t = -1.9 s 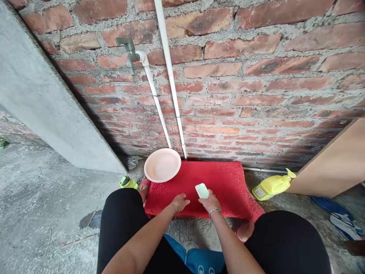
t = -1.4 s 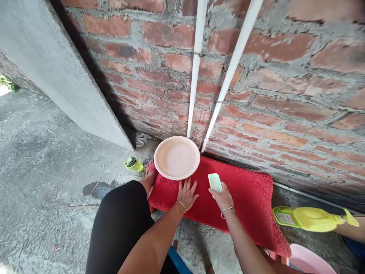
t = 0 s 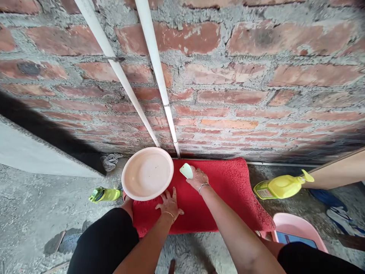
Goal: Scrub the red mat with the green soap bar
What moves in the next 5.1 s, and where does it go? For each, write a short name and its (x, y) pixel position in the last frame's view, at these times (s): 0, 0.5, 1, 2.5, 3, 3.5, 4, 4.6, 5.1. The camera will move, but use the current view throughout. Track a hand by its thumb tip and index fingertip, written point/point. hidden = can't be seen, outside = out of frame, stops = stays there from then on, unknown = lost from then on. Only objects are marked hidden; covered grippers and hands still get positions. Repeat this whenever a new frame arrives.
pale green soap bar: (186, 171) (243, 173) (226, 166) (255, 182) (241, 180) (226, 179) (253, 190) (242, 179) (228, 187)
right hand: (189, 180)/(191, 168) (239, 177)/(247, 171) (226, 173)/(232, 164) (251, 186)/(261, 182) unknown

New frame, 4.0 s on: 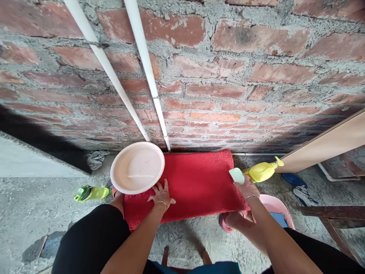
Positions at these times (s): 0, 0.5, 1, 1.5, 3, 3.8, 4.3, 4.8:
pale green soap bar: (237, 176) (227, 167) (215, 175) (238, 183) (223, 188) (223, 195) (223, 200) (191, 194)
right hand: (235, 180)/(242, 174) (225, 172)/(232, 166) (214, 181)/(220, 173) (233, 187)/(244, 182) (223, 197)/(228, 186) unknown

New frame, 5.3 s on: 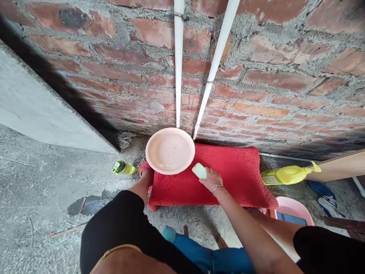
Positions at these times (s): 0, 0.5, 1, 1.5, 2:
pale green soap bar: (200, 171) (200, 171) (200, 163) (222, 173) (223, 177)
left hand: (167, 196)/(171, 169) (166, 224)/(182, 198) (181, 224)/(191, 196) (207, 184)/(209, 174) (178, 148)/(172, 140)
right hand: (200, 180)/(205, 169) (202, 180)/(207, 169) (199, 171)/(207, 163) (220, 181)/(226, 173) (221, 182)/(228, 175)

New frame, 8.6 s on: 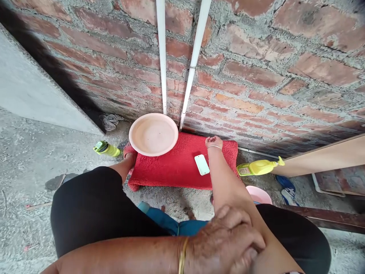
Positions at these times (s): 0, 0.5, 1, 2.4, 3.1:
left hand: (250, 246)/(257, 244) (227, 191)/(230, 192) (212, 221)/(222, 217) (234, 238)/(243, 218) (241, 244)/(258, 229)
right hand: (214, 135)/(216, 138) (209, 139)/(213, 144) (212, 121)/(213, 122) unknown

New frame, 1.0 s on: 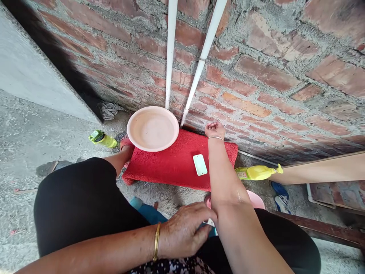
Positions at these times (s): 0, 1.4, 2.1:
left hand: (208, 229)/(219, 226) (232, 255)/(244, 233) (240, 262)/(259, 246)

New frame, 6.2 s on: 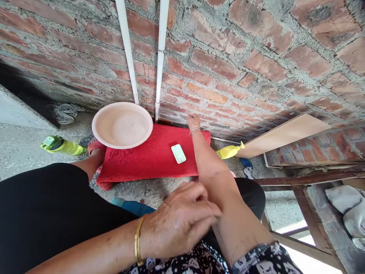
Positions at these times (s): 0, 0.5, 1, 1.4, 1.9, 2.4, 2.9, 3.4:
pale green soap bar: (179, 154) (179, 154) (177, 149) (172, 147) (192, 152) (195, 153) (170, 138) (174, 142)
left hand: (214, 221)/(222, 218) (153, 169)/(156, 165) (150, 167)/(156, 166) (150, 165)/(152, 160) (144, 171)/(137, 150) stops

